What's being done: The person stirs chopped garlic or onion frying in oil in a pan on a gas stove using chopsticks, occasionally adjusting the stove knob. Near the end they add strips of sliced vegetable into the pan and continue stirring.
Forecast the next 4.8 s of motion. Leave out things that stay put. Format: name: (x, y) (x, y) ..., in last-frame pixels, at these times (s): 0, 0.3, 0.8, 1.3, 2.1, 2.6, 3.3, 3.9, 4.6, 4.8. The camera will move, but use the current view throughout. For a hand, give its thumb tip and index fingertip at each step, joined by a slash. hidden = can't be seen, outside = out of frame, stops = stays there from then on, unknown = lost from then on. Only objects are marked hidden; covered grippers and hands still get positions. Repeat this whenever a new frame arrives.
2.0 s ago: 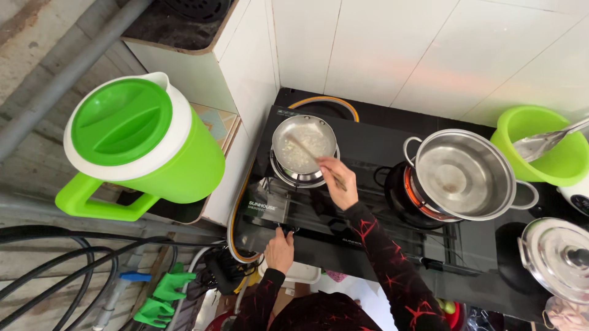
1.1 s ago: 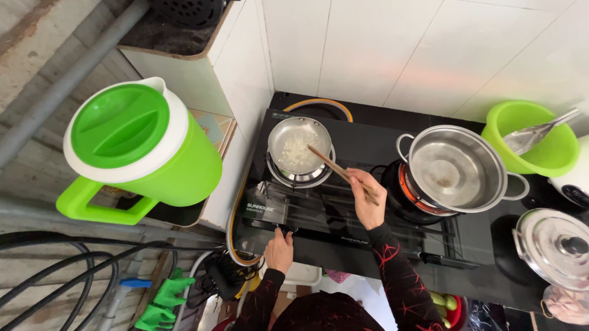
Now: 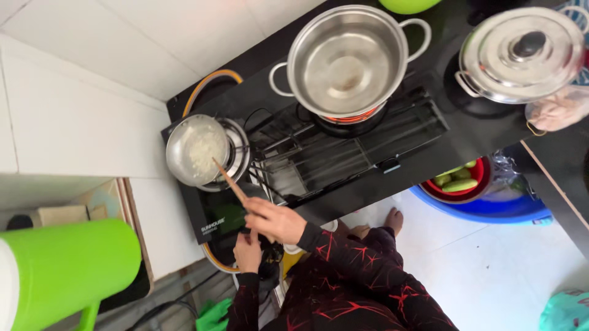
pair of wooden chopsticks: (241, 198) (242, 200) (277, 179) (234, 180) (163, 160) (158, 162) (155, 158) (155, 151) (217, 184) (254, 180)
black stove knob: (248, 232) hidden hidden hidden (195, 229) (183, 234) (174, 230) (177, 224) (215, 226) (223, 221)
left hand: (256, 222)/(252, 232) (240, 217)/(252, 219) (268, 189)/(275, 179) (239, 226)/(244, 231) (196, 221)/(199, 231) (175, 222)/(191, 226) (171, 219)/(188, 219) (171, 219)/(187, 221) (212, 222)/(220, 225) (220, 219)/(228, 224)
right hand: (256, 230)/(249, 220) (258, 231)/(248, 222) (289, 209)/(279, 200) (246, 196)/(239, 188) (178, 164)/(174, 164) (173, 164)/(170, 164) (164, 154)/(161, 148) (163, 152)/(162, 143) (226, 191)/(230, 182) (247, 180)/(251, 172)

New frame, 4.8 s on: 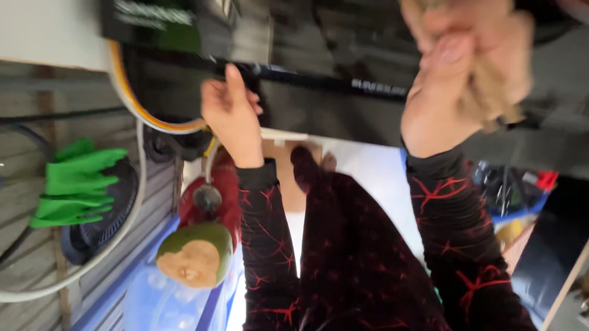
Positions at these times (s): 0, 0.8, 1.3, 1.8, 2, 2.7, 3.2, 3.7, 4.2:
pair of wooden chopsticks: (460, 55) (438, 28) (433, 11) outside outside outside outside hidden hidden
black stove knob: (232, 74) (220, 73) (223, 71) (223, 73) (223, 73) (218, 73) (217, 74) (211, 66) (211, 66)
left hand: (229, 65)/(234, 84) (223, 61)/(221, 82) (228, 62)/(226, 79) (228, 61)/(227, 81) (226, 60)/(227, 80) (222, 58)/(221, 78) (219, 63)/(218, 78) (224, 124)/(221, 128) (242, 49)/(236, 28)
right hand: (458, 42)/(456, 24) (459, 41)/(440, 19) (445, 32)/(441, 8) (451, 22)/(445, 2) (456, 10)/outside outside outside unknown

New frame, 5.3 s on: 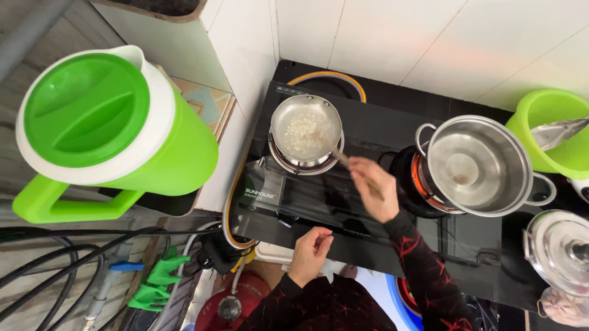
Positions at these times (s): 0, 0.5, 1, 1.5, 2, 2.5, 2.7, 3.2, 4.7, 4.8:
pair of wooden chopsticks: (350, 165) (332, 158) (348, 168) (347, 158) (332, 177) (344, 182) (345, 164) (329, 168) (334, 167) (329, 179)
left hand: (331, 237)/(330, 233) (322, 236)/(319, 232) (315, 234)/(314, 231) (314, 236)/(313, 233) (325, 206)/(326, 177) (346, 211)/(341, 174) (347, 203)/(341, 165) (340, 198)/(331, 162) (335, 247)/(335, 212) (334, 247)/(333, 212)
right hand: (355, 173)/(353, 168) (340, 169)/(336, 162) (358, 167)/(352, 162) (344, 157)/(341, 152) (342, 185)/(338, 179) (355, 186)/(350, 177) (355, 171)/(351, 165) (345, 175)/(341, 168) (343, 177)/(340, 174) (338, 186)/(335, 183)

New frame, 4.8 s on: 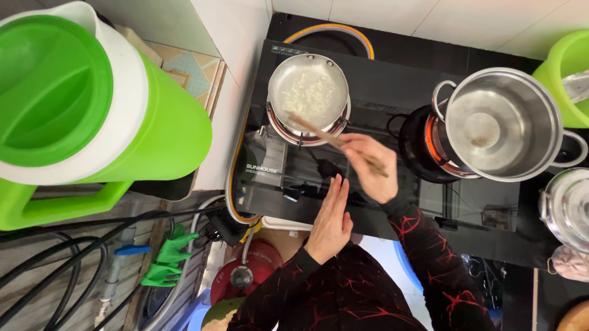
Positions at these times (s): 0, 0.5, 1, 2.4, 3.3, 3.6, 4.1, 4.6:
pair of wooden chopsticks: (338, 143) (365, 138) (363, 125) (356, 140) (359, 135) (359, 136) (361, 129) (359, 119)
left hand: (345, 215)/(343, 179) (344, 219)/(344, 184) (343, 216)/(342, 181) (319, 215)/(316, 196) (295, 205)/(288, 212) (302, 196)/(294, 202) (294, 194)/(286, 196) (325, 225)/(323, 216)
right hand: (349, 151)/(345, 148) (379, 142)/(374, 136) (374, 127)/(371, 121) (370, 142)/(364, 137) (370, 144)/(366, 140) (371, 146)/(367, 140) (365, 143)/(363, 136) (369, 127)/(365, 122)

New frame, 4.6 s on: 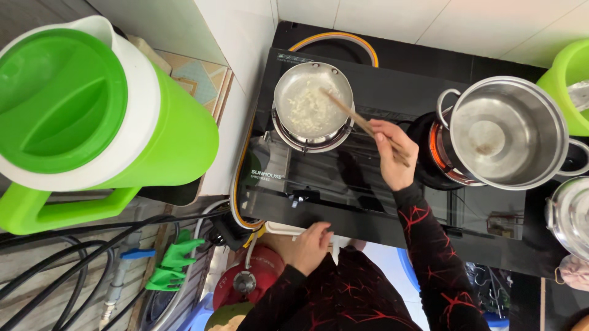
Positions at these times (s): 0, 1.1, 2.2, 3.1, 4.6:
pair of wooden chopsticks: (365, 126) (372, 119) (351, 119) (366, 145) (363, 125)
left hand: (330, 231)/(328, 222) (358, 176)/(355, 134) (343, 185)/(344, 145) (337, 194)/(337, 156) (344, 195)/(340, 164)
right hand: (375, 134)/(372, 129) (384, 126)/(380, 121) (360, 132)/(357, 127) (385, 143)/(378, 139) (379, 132)/(373, 127)

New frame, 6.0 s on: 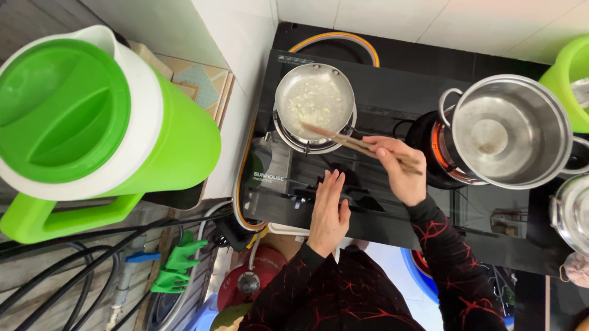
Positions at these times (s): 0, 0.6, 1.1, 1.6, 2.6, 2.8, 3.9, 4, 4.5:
pair of wooden chopsticks: (361, 147) (354, 152) (355, 133) (360, 145) (364, 150) (353, 150) (352, 157) (364, 148) (344, 156)
right hand: (379, 150)/(372, 147) (369, 157)/(363, 153) (369, 141)/(364, 136) (378, 147)/(371, 142) (377, 156)/(372, 153) (369, 154)/(364, 151) (367, 162)/(361, 157) (377, 153)/(372, 149) (358, 157)/(352, 149)

